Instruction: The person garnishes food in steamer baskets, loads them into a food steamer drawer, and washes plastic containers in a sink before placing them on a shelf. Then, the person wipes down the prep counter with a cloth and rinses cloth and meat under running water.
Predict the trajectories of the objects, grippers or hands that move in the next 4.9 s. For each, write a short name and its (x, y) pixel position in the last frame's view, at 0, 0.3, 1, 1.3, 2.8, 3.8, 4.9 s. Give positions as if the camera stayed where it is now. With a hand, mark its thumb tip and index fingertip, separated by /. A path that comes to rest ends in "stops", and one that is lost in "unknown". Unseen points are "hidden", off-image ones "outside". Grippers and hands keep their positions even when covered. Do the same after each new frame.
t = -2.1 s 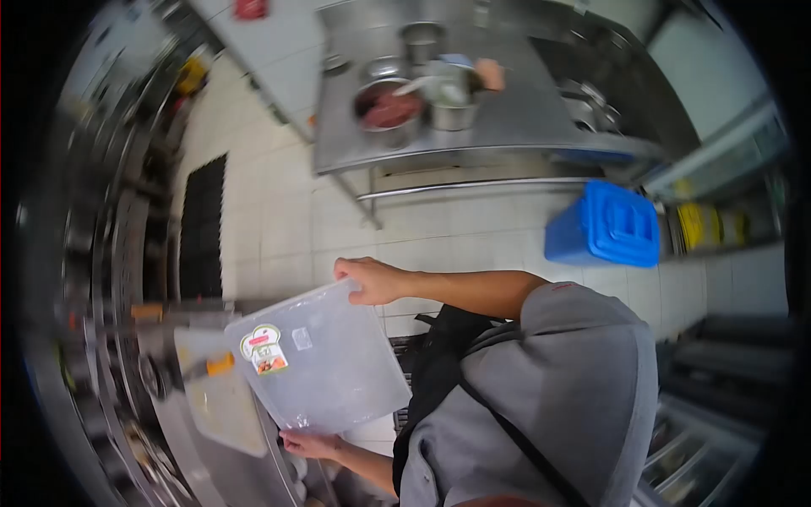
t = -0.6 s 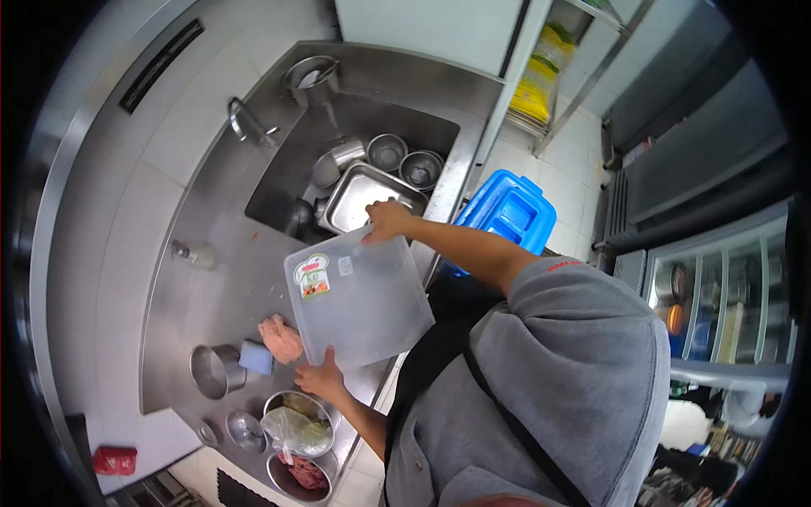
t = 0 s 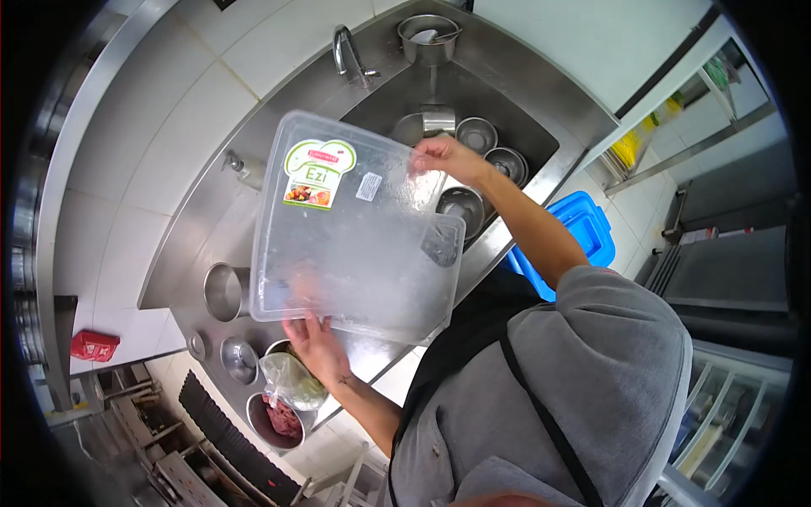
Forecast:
clear plastic lid with label: (342, 226) (377, 171) (361, 154) (366, 146) (404, 131) (408, 153) (381, 143)
left hand: (305, 314)/(292, 300) (292, 260)/(293, 239) (334, 210)/(319, 208) (344, 200)/(332, 197) (372, 157)/(374, 158) (383, 155)/(377, 152) (335, 146)/(332, 151)
right hand: (416, 166)/(414, 169) (415, 114)/(409, 116) (403, 96)/(388, 88) (393, 95)/(385, 96) (416, 80)/(408, 78) (384, 135)/(381, 126) (422, 112)/(420, 124)

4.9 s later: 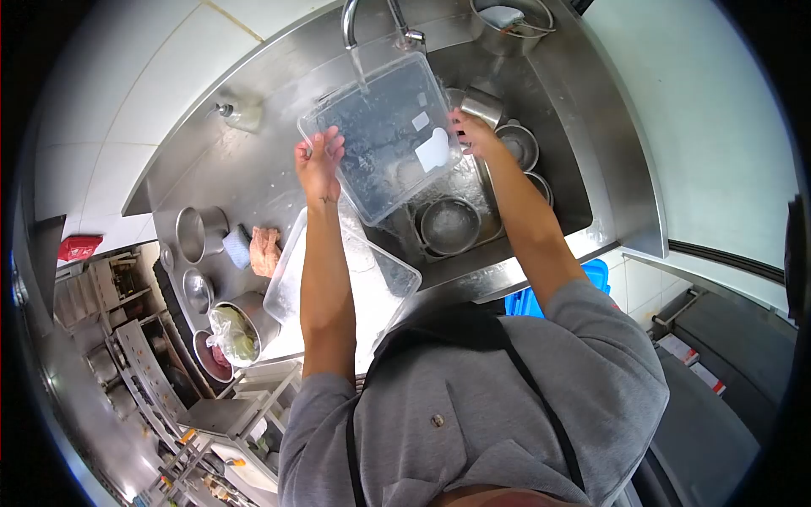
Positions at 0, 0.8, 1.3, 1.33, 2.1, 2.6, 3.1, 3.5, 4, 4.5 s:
clear plastic lid with label: (384, 137) (446, 143) (408, 123) (406, 123) (407, 141) (423, 125) (434, 124) (432, 123) (424, 132) (423, 121)
left hand: (319, 135)/(316, 137) (387, 143)/(392, 134) (358, 125)/(370, 117) (357, 125)/(371, 116) (361, 140)/(379, 135) (367, 133)/(380, 123) (383, 128)/(391, 131) (386, 126)/(386, 125) (384, 137)/(402, 132) (374, 128)/(379, 133)
right hand: (455, 109)/(449, 119) (513, 138)/(514, 118) (455, 97)/(463, 77) (449, 98)/(457, 75) (394, 150)/(392, 126) (481, 94)/(492, 105) (491, 94)/(501, 107) (493, 95)/(503, 108) (485, 103)/(496, 113) (483, 97)/(491, 110)

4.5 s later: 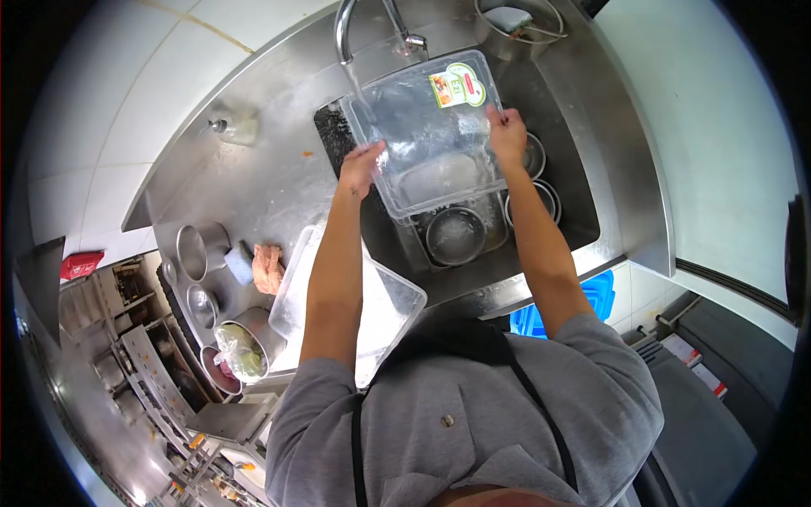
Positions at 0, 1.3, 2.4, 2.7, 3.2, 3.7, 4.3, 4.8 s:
clear plastic lid with label: (427, 133) (426, 150) (448, 125) (416, 153) (461, 181) (456, 163) (407, 163) (449, 159)
left hand: (375, 141)/(380, 145) (368, 138)/(378, 129) (372, 122)/(373, 122) (360, 156)/(363, 158) (409, 172)/(410, 174) (389, 171)/(391, 148) (358, 175)/(358, 163) (387, 133)/(366, 130)
right hand: (490, 108)/(498, 121) (404, 138)/(414, 109) (516, 110)/(517, 111) (472, 127)/(473, 130) (520, 158)/(514, 161) (530, 168)/(534, 138) (457, 150)/(458, 143) (515, 147)/(515, 146)

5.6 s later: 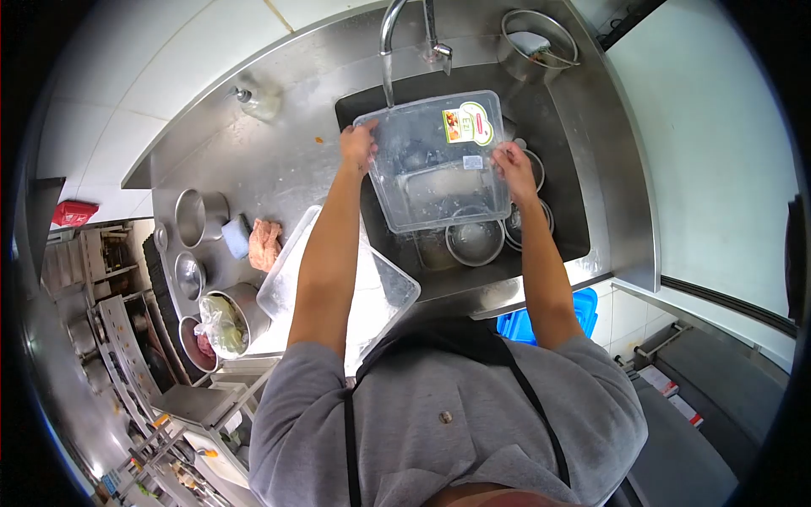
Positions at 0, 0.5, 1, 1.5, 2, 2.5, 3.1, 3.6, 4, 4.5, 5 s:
clear plastic lid with label: (435, 161) (412, 168) (452, 141) (470, 154) (435, 152) (441, 161) (426, 144) (423, 145) (422, 149) (422, 144) (424, 140)
left hand: (377, 121)/(369, 129) (355, 138)/(358, 138) (368, 119)/(380, 127) (391, 107)/(411, 110) (375, 104)/(401, 110) (383, 109)/(408, 118) (356, 106)/(384, 111) stops
right hand: (494, 152)/(494, 152) (419, 124)/(467, 99) (540, 118)/(521, 127) (427, 235)/(440, 210) (392, 134)/(394, 106) (401, 142)/(400, 123) (407, 178)/(404, 153) (403, 155)/(401, 129) (403, 147)/(402, 121) (410, 137)/(418, 110) (424, 135)/(433, 110)

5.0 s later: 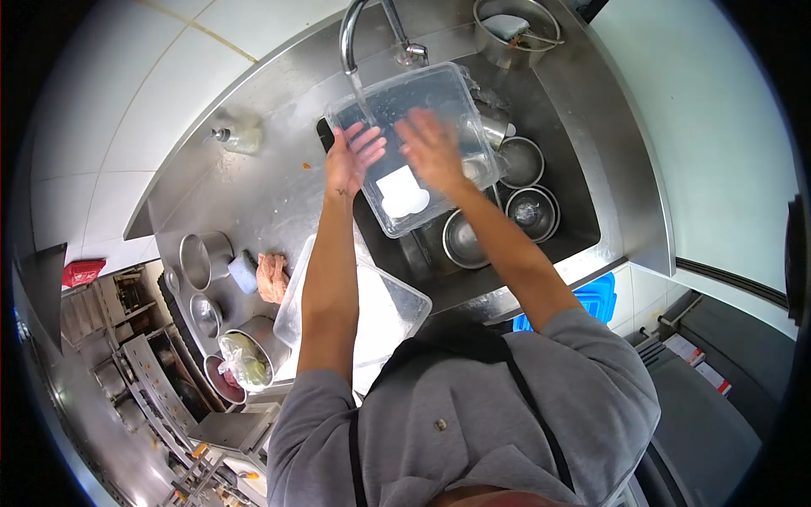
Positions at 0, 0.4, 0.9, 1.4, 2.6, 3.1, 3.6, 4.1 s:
clear plastic lid with label: (413, 147) (436, 161) (387, 227) (220, 246) (274, 214) stops
clear plastic container: (352, 308) (352, 308) (352, 308) (352, 308) (429, 156) (443, 170) (436, 182) (448, 164)
left hand: (334, 129)/(361, 127) (375, 152)/(378, 156) (253, 277)/(270, 232) (205, 306)/(203, 295) (346, 190)/(348, 188) (384, 182)/(387, 178) (374, 199)/(375, 193) (388, 175)/(389, 169)
right hand: (410, 146)/(415, 119) (507, 145)/(499, 144) (467, 252)/(461, 248) (305, 254)/(275, 248) (505, 169)/(500, 153) (500, 161)/(506, 139) (402, 176)/(398, 150) (504, 136)/(501, 131)

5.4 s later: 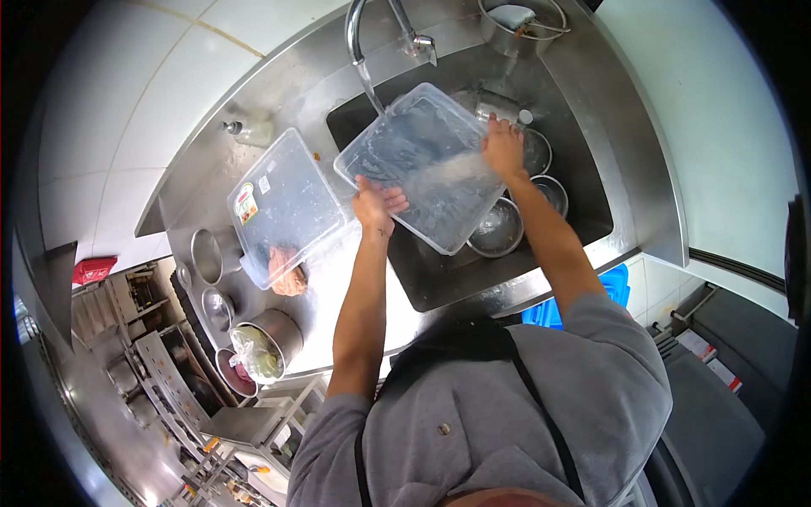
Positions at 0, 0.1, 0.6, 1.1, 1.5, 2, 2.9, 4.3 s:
clear plastic container: (424, 167) (436, 168) (466, 137) (468, 161) (466, 164) (472, 156) (456, 187) (431, 138)
left hand: (358, 176)/(382, 186) (363, 172)/(388, 183) (422, 182)/(425, 180) (405, 150)/(402, 154) (402, 127)/(407, 143) (427, 164)/(431, 171) (386, 171)/(387, 176) (361, 142)/(360, 132)
right hand: (486, 137)/(488, 118) (498, 140)/(498, 130) (542, 152)/(543, 141) (537, 189)/(541, 163) (533, 199)/(536, 166) (536, 194)/(538, 156) (524, 188)/(523, 174) (503, 167)/(506, 135)

